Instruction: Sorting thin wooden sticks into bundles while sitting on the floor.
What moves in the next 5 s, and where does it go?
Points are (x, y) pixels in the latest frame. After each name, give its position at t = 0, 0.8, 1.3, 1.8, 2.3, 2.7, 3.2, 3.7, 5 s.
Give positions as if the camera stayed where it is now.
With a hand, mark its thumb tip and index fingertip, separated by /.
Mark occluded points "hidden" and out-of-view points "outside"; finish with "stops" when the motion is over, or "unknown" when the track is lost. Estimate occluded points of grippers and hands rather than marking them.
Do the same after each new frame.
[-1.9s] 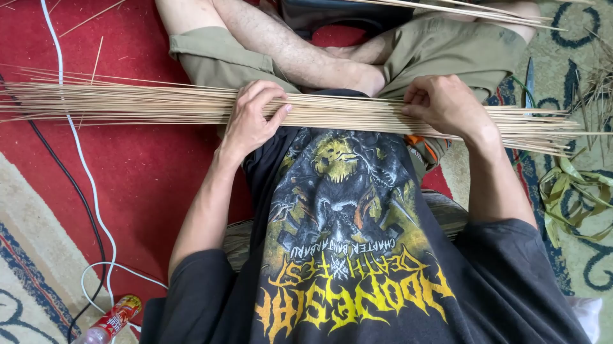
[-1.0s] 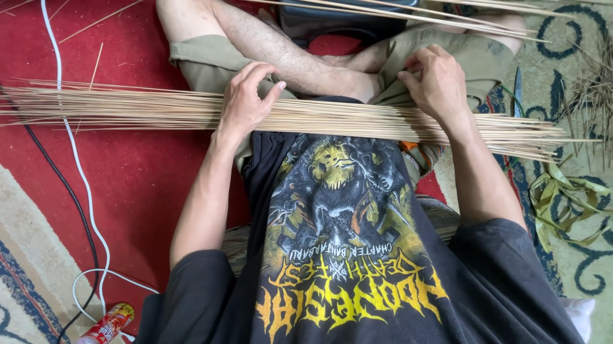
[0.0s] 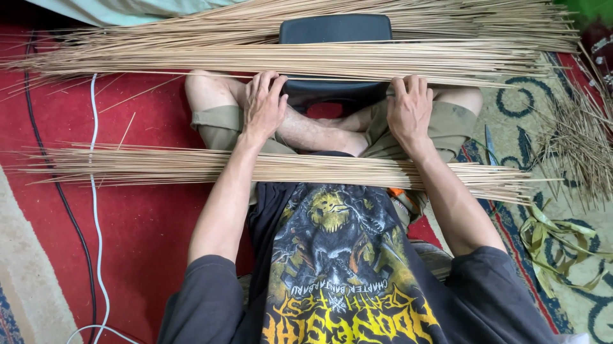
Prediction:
thin wooden stick: (278, 76) (266, 85) (264, 108) (276, 136) (290, 145) hidden hidden hidden hidden
left hand: (285, 97)/(286, 80) (278, 90)/(284, 86) (278, 110)/(286, 107) (294, 140)/(301, 138) (293, 147)/(298, 145) (281, 155)/(284, 153) (288, 181)/(288, 157) (284, 187)/(285, 172) (307, 135)/(304, 126)
right hand: (391, 100)/(394, 85) (390, 98)/(395, 97) (383, 122)/(392, 120) (360, 145)/(368, 143) (361, 153)/(366, 152) (363, 161)/(368, 161) (363, 189)/(363, 162) (358, 191)/(356, 167) (350, 138)/(358, 127)

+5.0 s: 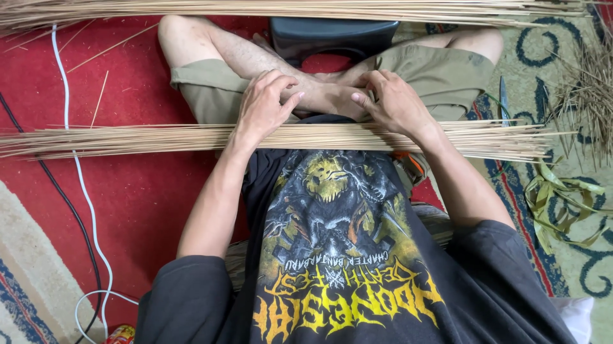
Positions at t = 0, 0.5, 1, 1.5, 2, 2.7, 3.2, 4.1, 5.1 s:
left hand: (302, 95)/(298, 84) (307, 49)/(306, 38) (334, 58)/(337, 7) (328, 59)/(336, 10) (328, 62)/(336, 9) (324, 60)/(335, 10) (323, 61)/(335, 11) (322, 65)/(335, 11) (305, 56)/(327, 19)
right hand: (351, 97)/(360, 83) (390, 36)/(398, 35) (401, 19)/(409, 19) (407, 15)/(409, 22) (399, 12)/(416, 23) (408, 11)/(417, 16) (528, 1)/(525, 19) (389, 14)/outside (371, 41)/(372, 17)

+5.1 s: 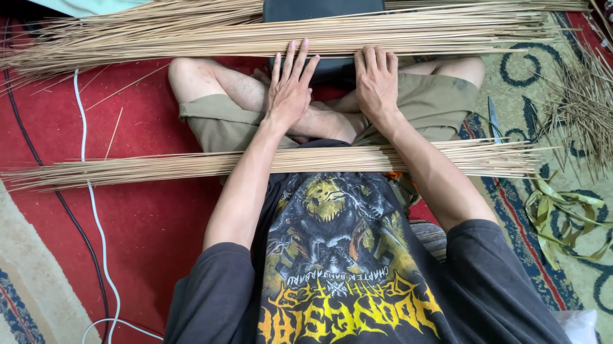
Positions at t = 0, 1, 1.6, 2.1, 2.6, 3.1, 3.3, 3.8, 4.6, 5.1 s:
left hand: (300, 87)/(318, 54) (283, 103)/(281, 102) (277, 147)/(279, 147) (278, 151)/(279, 151) (279, 150)/(274, 155) (285, 143)/(279, 137) (282, 119)/(279, 121) (283, 67)/(281, 62) (291, 58)/(291, 56) (288, 53)/(287, 54)
right hand: (360, 72)/(359, 51) (374, 100)/(379, 99) (379, 142)/(381, 141) (379, 152)/(381, 150) (379, 153)/(380, 151) (373, 132)/(379, 128) (378, 111)/(384, 108) (375, 64)/(380, 55) (373, 51)/(378, 54) (378, 57)/(375, 50)

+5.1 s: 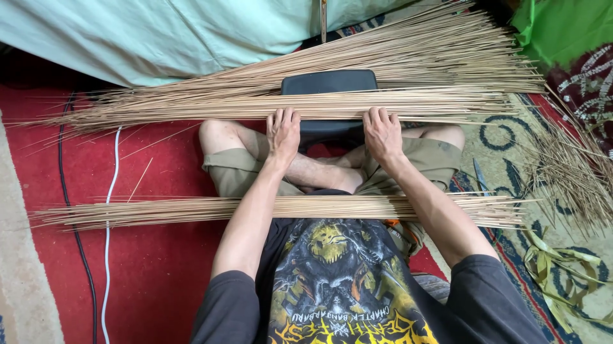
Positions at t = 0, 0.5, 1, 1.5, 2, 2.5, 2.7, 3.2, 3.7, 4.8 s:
thin wooden stick: hidden hidden (289, 128) (286, 151) (296, 174) hidden hidden hidden hidden hidden
left hand: (298, 118)/(297, 120) (293, 119)/(295, 120) (295, 130)/(293, 128) (281, 154)/(279, 152) (269, 176)/(269, 175) (269, 194)/(272, 194) (271, 199)/(273, 198) (271, 198)/(271, 197) (273, 192)/(272, 193) (300, 126)/(299, 117)
right hand: (371, 123)/(369, 118) (373, 127)/(369, 119) (381, 137)/(374, 127) (382, 154)/(385, 153) (388, 171)/(392, 174) (390, 189)/(393, 192) (393, 194)/(397, 196) (397, 196)/(397, 194) (390, 192)/(391, 189) (368, 125)/(371, 121)

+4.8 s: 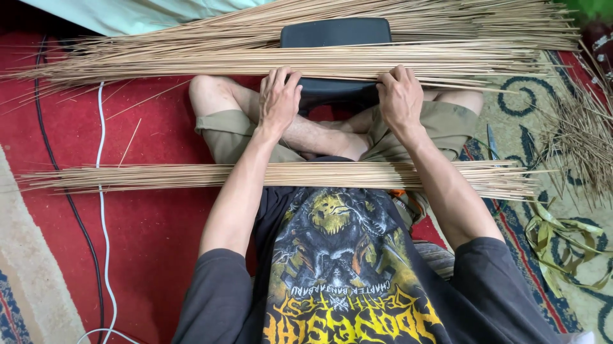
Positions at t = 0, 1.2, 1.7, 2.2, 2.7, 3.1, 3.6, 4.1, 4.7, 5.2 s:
thin wooden stick: (297, 76) (297, 81) (292, 82) (290, 83) (293, 123) (303, 151) hidden hidden hidden hidden
left hand: (301, 87)/(300, 76) (293, 86)/(290, 80) (261, 79)/(264, 79) (271, 83)/(268, 83) (272, 126)/(273, 124) (268, 155)/(270, 153) (269, 174)/(269, 172) (269, 174)/(270, 170) (311, 130)/(312, 122) (362, 101)/(366, 92)
right hand: (378, 86)/(381, 82) (380, 87)/(385, 86) (385, 87)/(387, 87) (385, 91)/(391, 90) (395, 126)/(396, 125) (392, 149)/(394, 149) (391, 166)/(392, 166) (389, 171)/(392, 168) (405, 120)/(412, 108) (391, 99)/(395, 100)

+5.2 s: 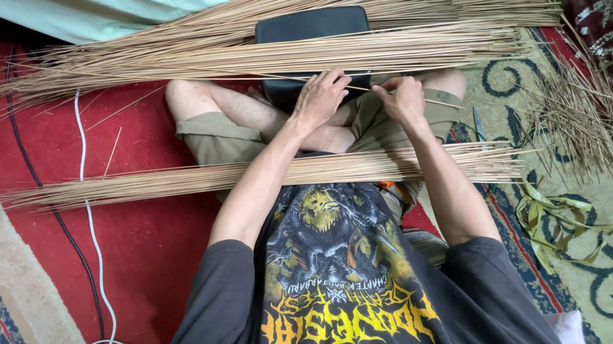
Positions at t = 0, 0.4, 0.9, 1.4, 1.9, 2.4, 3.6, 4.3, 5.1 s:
thin wooden stick: (255, 74) (258, 76) (259, 76) (259, 76) (262, 75) (262, 76) (253, 78) (244, 84) (255, 113)
left hand: (346, 92)/(349, 83) (347, 90)/(344, 91) (345, 88)/(342, 90) (338, 84)/(340, 87) (337, 84)/(339, 90) (336, 85)/(339, 89) (344, 88)/(341, 87) (274, 86)/(267, 85) (265, 110)/(269, 108)
right hand: (375, 89)/(380, 89) (382, 86)/(385, 87) (409, 73)/(406, 81) (482, 68)/(534, 58) (383, 97)/(382, 85) (389, 84)/(395, 87) (352, 92)/(355, 88) (357, 85)/(362, 83) (363, 105)/(366, 105)

